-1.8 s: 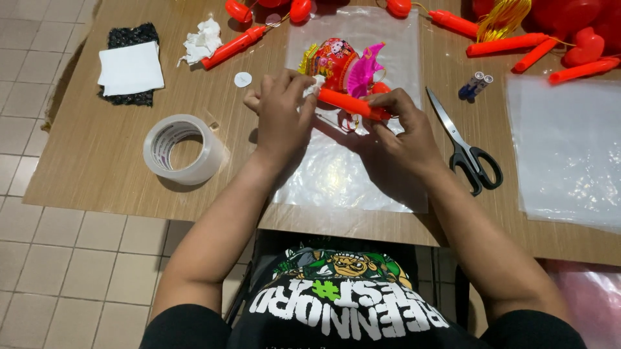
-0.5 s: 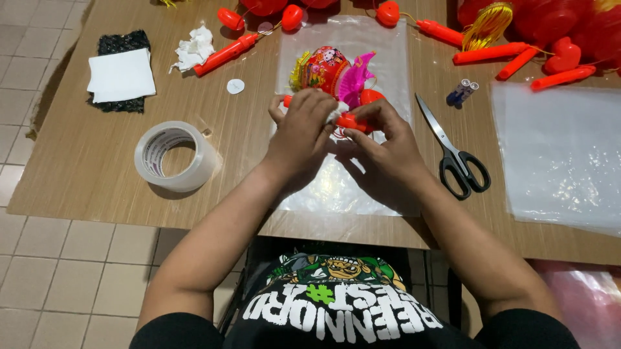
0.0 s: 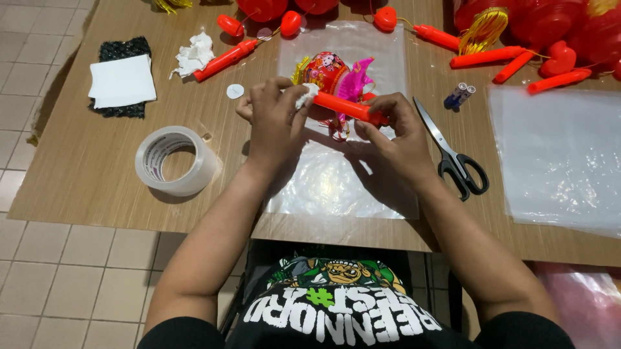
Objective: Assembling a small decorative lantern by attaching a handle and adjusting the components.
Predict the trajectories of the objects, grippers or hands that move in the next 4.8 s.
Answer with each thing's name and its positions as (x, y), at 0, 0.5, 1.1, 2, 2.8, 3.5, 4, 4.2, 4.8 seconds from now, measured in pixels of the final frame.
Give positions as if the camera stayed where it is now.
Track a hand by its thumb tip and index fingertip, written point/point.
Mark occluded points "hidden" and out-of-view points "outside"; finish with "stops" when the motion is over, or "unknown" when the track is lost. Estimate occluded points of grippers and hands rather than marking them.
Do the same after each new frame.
red-orange lantern handle tube: (344, 107) (341, 117) (342, 117) (350, 120) (342, 116) (339, 104) (338, 103) (337, 102) (337, 106)
crumpled white tissue: (307, 94) (322, 107) (322, 109) (340, 118) (324, 108) (291, 90) (286, 89) (274, 86) (286, 92)
left hand: (311, 103)/(307, 92) (320, 120)/(321, 103) (321, 120)/(324, 104) (338, 135)/(342, 116) (326, 118)/(328, 106) (299, 91)/(297, 85) (291, 88)/(295, 83) (283, 84)/(287, 79) (294, 89)/(297, 84)
right hand: (357, 125)/(371, 113) (351, 132)/(361, 117) (351, 133)/(365, 114) (347, 139)/(358, 126) (336, 145)/(353, 130) (364, 118)/(380, 109) (364, 116)/(378, 107) (364, 117)/(378, 108) (356, 125)/(369, 110)

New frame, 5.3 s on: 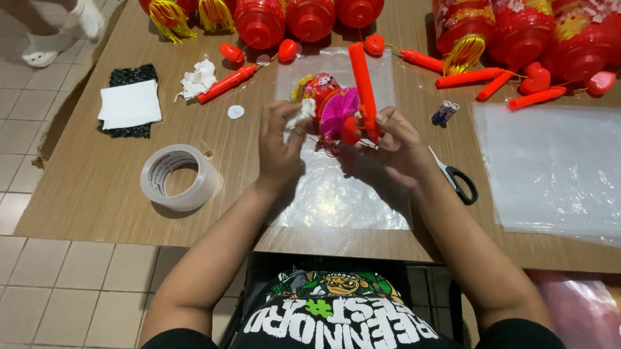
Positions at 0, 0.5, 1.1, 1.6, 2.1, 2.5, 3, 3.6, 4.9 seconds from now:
red-orange lantern handle tube: (364, 85) (331, 108) (374, 102) (371, 124) (364, 121) (367, 125) (374, 125) (388, 132) (350, 125)
crumpled white tissue: (302, 112) (356, 150) (346, 137) (330, 141) (316, 130) (325, 129) (316, 126) (269, 107) (245, 121)
left hand: (307, 120)/(303, 109) (352, 174)/(358, 153) (345, 157)/(345, 141) (342, 148)/(335, 133) (321, 130)/(317, 131) (320, 132)/(324, 126) (314, 125)/(317, 123) (269, 114)/(267, 110) (327, 134)/(324, 114)
right hand: (379, 119)/(380, 124) (353, 136)/(333, 121) (361, 130)/(357, 124) (351, 135)/(340, 129) (358, 127)/(355, 120) (357, 135)/(358, 122) (370, 131)/(374, 117) (371, 121)/(390, 108) (373, 111)/(371, 125)

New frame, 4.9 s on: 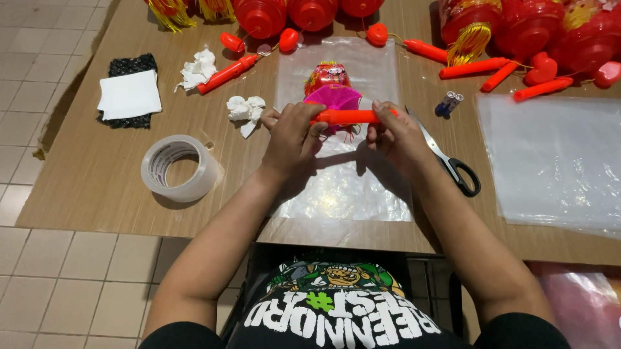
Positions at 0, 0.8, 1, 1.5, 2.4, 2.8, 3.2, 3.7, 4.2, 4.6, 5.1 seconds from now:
red-orange lantern handle tube: (351, 116) (353, 111) (349, 114) (341, 121) (355, 120) (388, 90) (338, 132) (334, 134) (339, 130) (346, 140) (349, 142)
blue AA battery: (444, 103) (444, 103) (444, 103) (444, 103) (444, 103) (444, 103) (444, 103) (444, 103) (430, 96) (386, 110) (379, 116)
blue AA battery: (452, 106) (452, 106) (452, 106) (452, 106) (452, 106) (452, 106) (452, 106) (442, 106) (434, 106) (397, 131) (389, 135)
left hand: (328, 125)/(325, 105) (321, 115)/(317, 99) (317, 113)/(314, 104) (311, 107)/(307, 118) (301, 101)/(304, 124) (340, 148)/(330, 138) (351, 150)/(345, 130) (345, 143)/(339, 144) (348, 153)/(340, 134) (353, 158)/(342, 140) (353, 159)/(344, 141)
right hand: (375, 102)/(373, 117) (370, 117)/(374, 102) (376, 109)/(373, 108) (364, 117)/(357, 120) (365, 134)/(370, 126) (393, 97)/(403, 100) (347, 150)/(358, 136) (449, 92)/(470, 75) (426, 94)/(434, 82) (385, 115)/(387, 98) (374, 124)/(372, 103)

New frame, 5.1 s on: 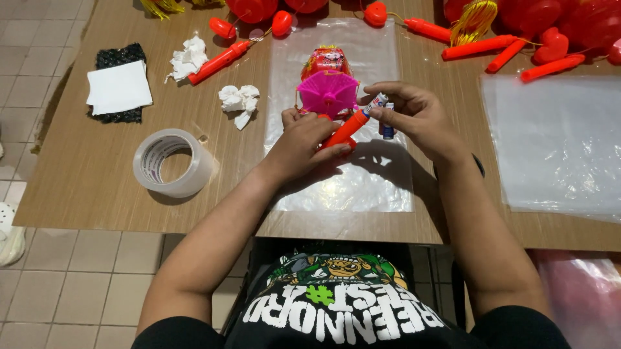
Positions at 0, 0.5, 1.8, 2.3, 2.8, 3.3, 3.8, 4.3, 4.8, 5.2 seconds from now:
red-orange lantern handle tube: (345, 131) (347, 133) (398, 96) (358, 119) (347, 127) (346, 126) (343, 129) (339, 125) (340, 122) (343, 119)
blue AA battery: (387, 123) (389, 103) (403, 65) (340, 110) hidden hidden hidden hidden hidden hidden
left hand: (351, 149)/(341, 130) (350, 148)/(341, 143) (353, 154)/(354, 136) (321, 114)/(331, 102) (328, 119)/(331, 116) (330, 121)/(329, 116) (332, 132)/(335, 116) (329, 130)/(331, 113) (327, 124)/(327, 107) (322, 121)/(323, 104)
right hand: (372, 112)/(369, 89) (385, 89)/(390, 74) (392, 80)/(393, 77) (346, 130)/(349, 111) (344, 139)/(339, 117) (343, 139)/(337, 116) (341, 138)/(334, 120) (349, 127)/(336, 122) (348, 129)/(340, 126) (348, 135)/(348, 122)

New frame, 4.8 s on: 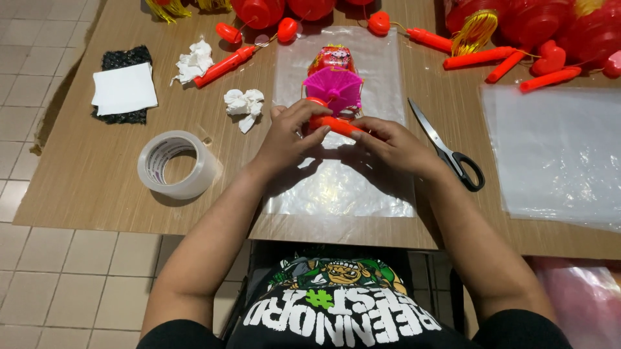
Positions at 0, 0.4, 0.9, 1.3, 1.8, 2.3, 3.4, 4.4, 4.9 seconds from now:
red-orange lantern handle tube: (344, 128) (348, 125) (348, 123) (351, 123) (351, 125) (348, 128) (346, 128) (351, 115) (364, 108)
left hand: (332, 130)/(332, 112) (327, 126)/(328, 110) (327, 123)/(327, 105) (327, 122)/(328, 104) (328, 123)/(329, 108) (329, 125)/(331, 111) (332, 125)/(332, 112) (319, 111)/(318, 95) (309, 104)/(309, 92)
right hand: (353, 135)/(344, 131) (353, 141)/(353, 128) (359, 132)/(356, 128) (352, 140)/(357, 123) (348, 141)/(354, 116) (357, 130)/(352, 145) (352, 134)/(346, 124) (355, 128)/(342, 117) (366, 116)/(353, 103)

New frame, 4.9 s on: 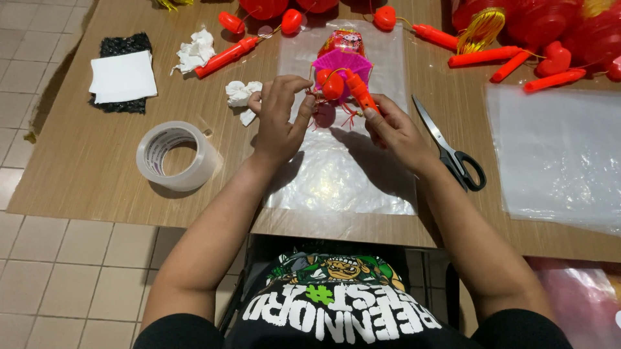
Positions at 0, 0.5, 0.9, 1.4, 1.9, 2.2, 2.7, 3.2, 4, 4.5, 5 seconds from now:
red-orange lantern handle tube: (368, 104) (375, 98) (376, 97) (376, 96) (381, 90) (383, 88) (389, 85) (394, 95) (353, 135) (348, 134) (353, 131)
left hand: (313, 98)/(313, 86) (314, 99)/(314, 87) (315, 99)/(314, 88) (317, 101)/(316, 91) (317, 101)/(316, 90) (317, 100)/(316, 90) (315, 101)/(316, 91) (316, 101)/(316, 91) (347, 137)/(347, 105) (347, 142)/(344, 120) (340, 128)/(322, 131)
right hand: (370, 112)/(357, 98) (377, 106)/(362, 91) (378, 104)/(362, 90) (378, 105)/(363, 91) (383, 100)/(369, 85) (386, 98)/(372, 84) (391, 95)/(377, 88) (402, 89)/(382, 103) (356, 124)/(344, 134) (349, 131)/(340, 133) (340, 143)/(344, 122)

